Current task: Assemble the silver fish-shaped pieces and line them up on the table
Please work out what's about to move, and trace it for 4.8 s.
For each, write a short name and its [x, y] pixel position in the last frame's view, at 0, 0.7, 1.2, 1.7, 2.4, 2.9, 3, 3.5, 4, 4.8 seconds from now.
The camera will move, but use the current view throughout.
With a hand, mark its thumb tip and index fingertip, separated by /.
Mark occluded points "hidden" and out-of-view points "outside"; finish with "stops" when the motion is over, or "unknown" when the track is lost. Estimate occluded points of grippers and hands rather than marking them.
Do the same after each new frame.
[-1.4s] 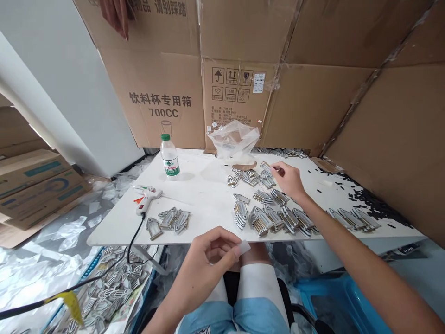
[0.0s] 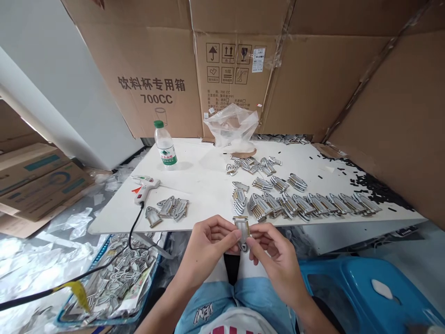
silver fish-shaped piece: [242, 232] [236, 242] [247, 242] [239, 232] [363, 202] [361, 200] [361, 201] [364, 202] hidden hidden
left hand: [251, 235]/[238, 235] [247, 237]/[242, 231] [254, 250]/[249, 236] [251, 234]/[238, 234] [255, 241]/[249, 248] [252, 242]/[249, 249] [253, 242]/[248, 250] [252, 242]/[248, 250] [249, 240]/[245, 249] [224, 224]/[223, 209]
right hand: [248, 240]/[247, 234] [247, 242]/[238, 240] [261, 233]/[259, 226] [247, 245]/[242, 236] [354, 196]/[362, 203] [351, 197]/[355, 203] [351, 198]/[356, 203] [356, 200]/[357, 203] [285, 167]/[286, 170] [280, 162]/[282, 164]

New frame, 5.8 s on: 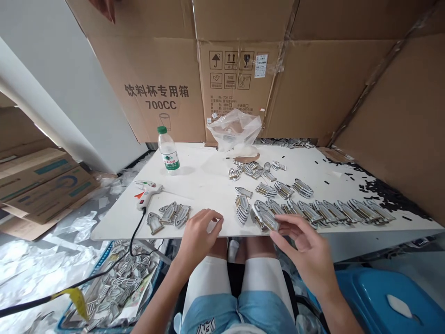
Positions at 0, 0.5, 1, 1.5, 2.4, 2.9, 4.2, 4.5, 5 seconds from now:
silver fish-shaped piece: [266, 217] [247, 228] [244, 231] [244, 235] [243, 237] [243, 239] [238, 240] [238, 241] [283, 205]
left hand: [219, 219]/[223, 223] [221, 215]/[219, 210] [239, 231]/[239, 230] [238, 232]/[240, 229] [234, 235]/[240, 234] [234, 236]/[239, 230] [242, 234]/[237, 251] [238, 236]/[233, 251] [245, 237]/[246, 248]
right hand: [274, 232]/[276, 219] [259, 243]/[257, 236] [255, 247]/[258, 244] [252, 250]/[256, 254] [251, 253]/[256, 256] [250, 252]/[254, 255] [250, 256]/[247, 248] [246, 257]/[245, 249] [289, 220]/[289, 218]

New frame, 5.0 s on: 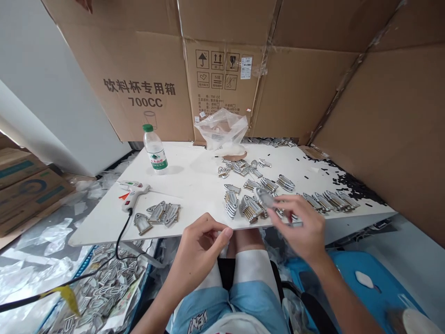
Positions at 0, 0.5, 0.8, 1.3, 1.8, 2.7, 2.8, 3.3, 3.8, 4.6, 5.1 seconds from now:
silver fish-shaped piece: [266, 198] [267, 181] [241, 181] [230, 187] [230, 188] hidden hidden hidden hidden hidden hidden
silver fish-shaped piece: hidden hidden hidden hidden [220, 172] [213, 167] [212, 166] [210, 222] [215, 229] [208, 227] [199, 227]
left hand: [232, 228]/[233, 239] [229, 231]/[232, 240] [229, 232]/[232, 240] [221, 232]/[225, 238] [215, 229]/[224, 237] [200, 233]/[204, 237] [198, 231]/[203, 232] [206, 227]/[207, 231] [209, 230]/[215, 230] [207, 225]/[208, 224] [210, 223]/[203, 220]
right hand: [271, 211]/[272, 208] [269, 182]/[276, 186] [244, 184]/[249, 184] [234, 192]/[239, 190] [231, 183]/[232, 184] [214, 175]/[217, 170] [214, 171]/[218, 167] [223, 211]/[224, 218] [225, 217]/[222, 225] [224, 215]/[214, 225] [215, 236]/[210, 235]

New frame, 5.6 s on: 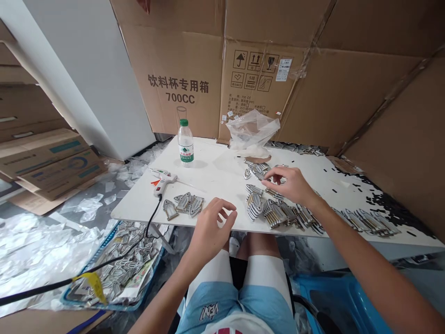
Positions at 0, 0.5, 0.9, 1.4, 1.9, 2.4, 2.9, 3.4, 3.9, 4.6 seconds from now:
silver fish-shaped piece: [270, 183] [252, 186] [252, 187] hidden hidden hidden hidden hidden hidden hidden
silver fish-shaped piece: [248, 173] [248, 173] [248, 173] [247, 172] [252, 162] [245, 220] [248, 223] [235, 219] [245, 197] [254, 186]
left hand: [234, 213]/[236, 214] [238, 236]/[240, 229] [234, 232]/[237, 233] [236, 224]/[238, 228] [240, 214]/[243, 215] [243, 217]/[243, 223] [241, 217]/[242, 217] [242, 216]/[232, 220] [236, 205]/[230, 204] [237, 236]/[238, 235]
right hand: [264, 181]/[267, 183] [257, 189]/[261, 191] [256, 190]/[261, 190] [254, 176]/[243, 177] [251, 160]/[246, 166] [244, 207]/[242, 222] [262, 196]/[234, 215] [242, 223]/[246, 218] [250, 204]/[251, 203] [256, 189]/[262, 190]

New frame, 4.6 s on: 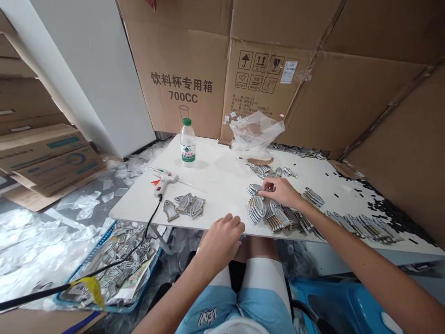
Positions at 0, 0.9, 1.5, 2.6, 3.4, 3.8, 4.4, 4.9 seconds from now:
silver fish-shaped piece: [279, 172] [276, 173] [270, 177] [275, 171] [270, 242] [265, 243] [266, 266] [261, 237]
left hand: [239, 240]/[240, 238] [236, 236]/[238, 241] [239, 231]/[238, 238] [235, 226]/[239, 230] [263, 235]/[259, 237] [259, 236]/[258, 241] [268, 262]/[268, 257] [262, 237]/[251, 231]
right hand: [259, 192]/[265, 192] [272, 175]/[272, 176] [272, 182]/[272, 184] [273, 172]/[279, 173] [271, 259]/[293, 248] [267, 259]/[283, 250] [277, 256]/[289, 238] [263, 253]/[265, 243]

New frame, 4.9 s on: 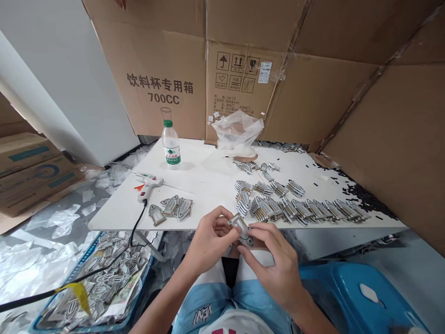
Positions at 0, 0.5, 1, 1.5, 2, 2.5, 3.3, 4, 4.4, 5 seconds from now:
silver fish-shaped piece: [241, 230] [241, 224] [275, 184] [264, 184] [263, 184] hidden hidden hidden hidden hidden
silver fish-shaped piece: hidden hidden hidden [263, 168] [263, 168] [265, 171] [273, 187] [247, 225] [247, 227] [250, 230]
left hand: [245, 230]/[235, 226] [246, 226]/[237, 227] [235, 220]/[235, 225] [228, 226]/[228, 229] [227, 227]/[228, 223] [223, 230]/[227, 228] [225, 210]/[225, 205] [243, 223]/[240, 224] [240, 222]/[242, 224] [253, 234]/[247, 233]
right hand: [246, 246]/[247, 236] [245, 233]/[237, 228] [270, 186]/[272, 186] [263, 186]/[265, 187] [261, 185]/[264, 184] [265, 180]/[268, 176] [275, 192]/[279, 183] [249, 233]/[256, 217] [248, 236]/[254, 222] [260, 238]/[263, 233]

